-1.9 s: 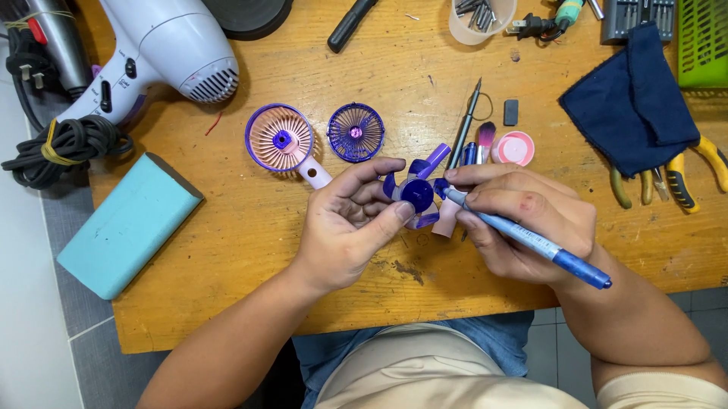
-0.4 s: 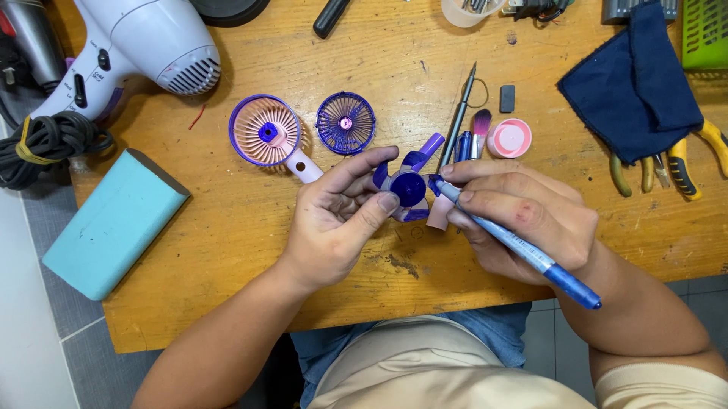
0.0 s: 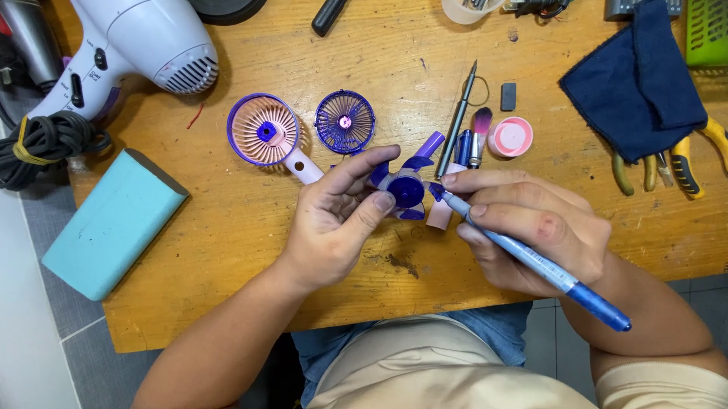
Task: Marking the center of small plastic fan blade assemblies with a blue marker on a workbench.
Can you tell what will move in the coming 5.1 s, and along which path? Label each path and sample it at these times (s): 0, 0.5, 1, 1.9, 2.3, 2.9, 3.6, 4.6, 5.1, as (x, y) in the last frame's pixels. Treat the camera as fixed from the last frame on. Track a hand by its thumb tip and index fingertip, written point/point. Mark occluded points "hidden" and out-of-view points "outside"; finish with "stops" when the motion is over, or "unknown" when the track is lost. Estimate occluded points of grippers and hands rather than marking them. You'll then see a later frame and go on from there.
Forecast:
small purple plastic fan blade assembly: (406, 192) (406, 191) (408, 192) (391, 177) (395, 185) (390, 187) (403, 188) (397, 176) (409, 181)
blue marker pen: (532, 259) (514, 245) (516, 243) (531, 232) (527, 226) (526, 238) (516, 238) (541, 198) (557, 152)
left hand: (390, 198)/(395, 152) (391, 203)/(390, 159) (394, 205)/(391, 161) (393, 196)/(376, 139) (368, 188)/(383, 148) (355, 185)/(380, 154) (387, 195)/(382, 174) (378, 183)/(370, 159) (394, 197)/(377, 178)
right hand: (462, 225)/(473, 214) (450, 212)/(462, 203) (451, 214)/(460, 203) (469, 213)/(470, 193) (465, 208)/(468, 190) (471, 217)/(474, 198) (462, 220)/(464, 203) (477, 194)/(476, 171) (497, 152)/(501, 134)

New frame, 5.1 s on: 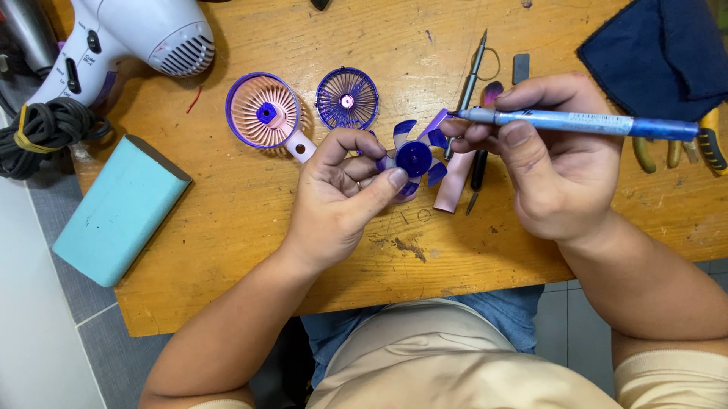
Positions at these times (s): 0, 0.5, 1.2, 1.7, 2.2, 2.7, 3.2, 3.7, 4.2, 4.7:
small purple plastic fan blade assembly: (413, 159) (411, 158) (414, 163) (416, 167) (409, 168) (408, 170) stops
blue marker pen: (572, 122) (575, 122) (576, 130) (573, 134) (543, 188) (527, 195) (520, 200) (520, 202) (516, 205) (516, 208)
left hand: (397, 176)/(379, 156) (395, 172)/(377, 153) (402, 182)/(392, 132) (407, 187)/(395, 139) (397, 179)/(395, 130) (395, 178)/(399, 130) stops
right hand: (507, 124)/(511, 104) (509, 125)/(510, 106) (508, 133)/(508, 113) (505, 135)/(508, 116) (469, 176)/(470, 157) (461, 179)/(455, 157) (454, 177)/(450, 162) (452, 179)/(448, 166) (451, 181)/(448, 168) (451, 185)/(446, 171)

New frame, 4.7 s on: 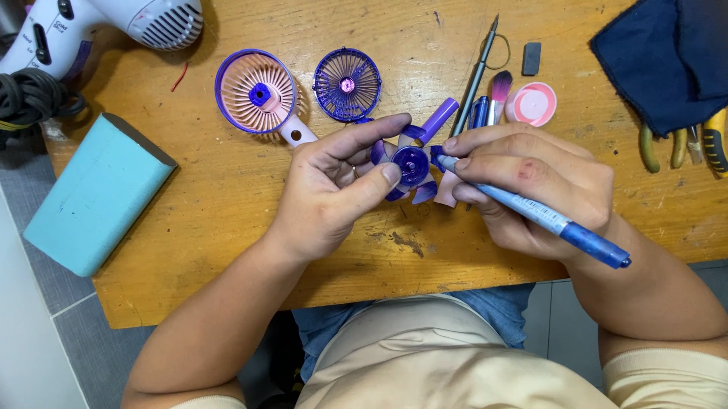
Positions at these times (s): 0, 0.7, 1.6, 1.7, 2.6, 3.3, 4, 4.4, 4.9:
blue marker pen: (532, 210) (533, 213) (568, 195) (569, 199) (554, 193) (542, 214) (528, 217) (521, 219) (523, 222)
right hand: (463, 183)/(458, 167) (458, 193)/(458, 174) (479, 186)/(476, 166) (485, 185)/(477, 164) (489, 187)/(481, 146) (484, 200)/(461, 170) (476, 197)/(453, 170) (468, 197)/(450, 173) (466, 198)/(451, 175)

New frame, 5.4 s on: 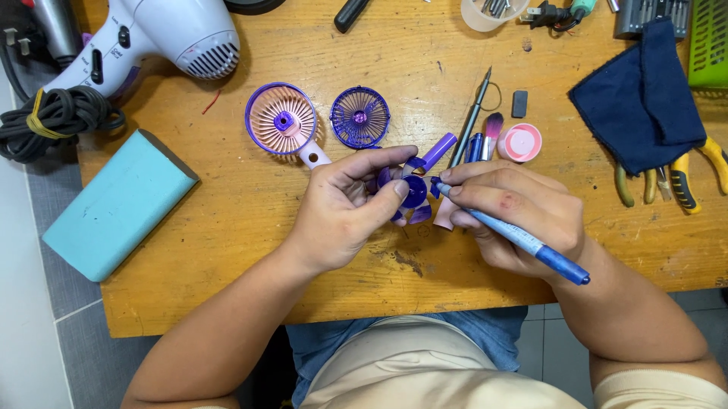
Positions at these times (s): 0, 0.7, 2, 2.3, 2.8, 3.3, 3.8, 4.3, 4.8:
right hand: (460, 214)/(453, 197) (455, 220)/(449, 206) (457, 218)/(450, 203) (469, 220)/(457, 201) (466, 220)/(457, 200) (465, 228)/(450, 201) (462, 221)/(453, 199) stops

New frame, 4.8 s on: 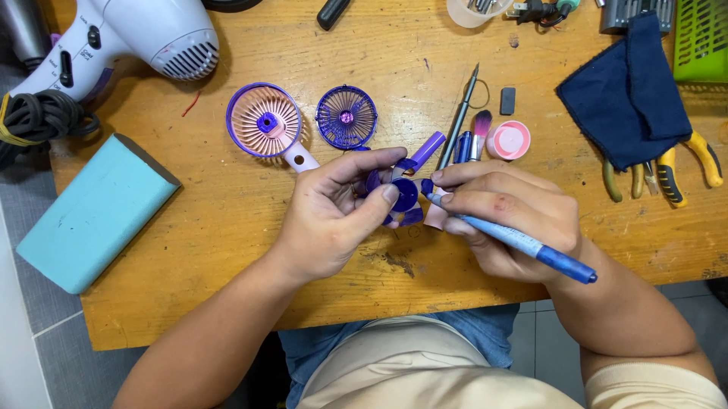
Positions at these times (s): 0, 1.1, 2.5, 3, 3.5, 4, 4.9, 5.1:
small purple plastic fan blade assembly: (402, 195) (405, 197) (404, 201) (404, 200) (403, 199) (403, 201) (399, 193) (403, 215)
blue marker pen: (510, 236) (514, 238) (514, 245) (511, 246) (507, 246) (508, 247) (564, 224) (519, 204)
left hand: (395, 192)/(402, 157) (398, 196)/(404, 159) (396, 197)/(403, 160) (397, 196)/(404, 160) (397, 196)/(404, 159) (395, 197)/(403, 160) (392, 193)/(396, 153) (410, 216)/(401, 151)
right hand: (450, 224)/(442, 204) (458, 221)/(449, 202) (456, 221)/(448, 199) (452, 224)/(447, 200) (449, 224)/(445, 202) (449, 230)/(442, 207) (487, 215)/(483, 193) (475, 196)/(474, 178)

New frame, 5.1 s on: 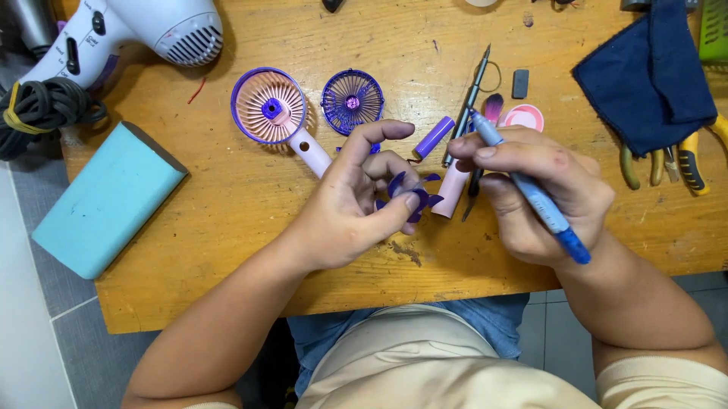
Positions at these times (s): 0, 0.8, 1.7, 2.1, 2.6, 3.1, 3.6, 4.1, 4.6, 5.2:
small purple plastic fan blade assembly: (409, 199) (418, 171) (412, 171) (411, 172) stops
blue marker pen: (530, 186) (543, 199) (552, 206) (552, 209) (550, 214) (539, 216) (530, 218) (524, 220) (525, 222) (522, 225)
left hand: (416, 200)/(407, 133) (405, 185)/(408, 135) (400, 179)/(405, 133) (399, 182)/(403, 136) (402, 190)/(394, 154) stops
right hand: (483, 178)/(482, 160) (492, 191)/(484, 154) (492, 200)/(486, 178) (495, 203)/(482, 185) (491, 201)/(483, 174) (480, 188)/(477, 173) (478, 180)/(474, 172) (475, 195)/(467, 175) (465, 193)/(465, 180) (464, 201)/(465, 180)

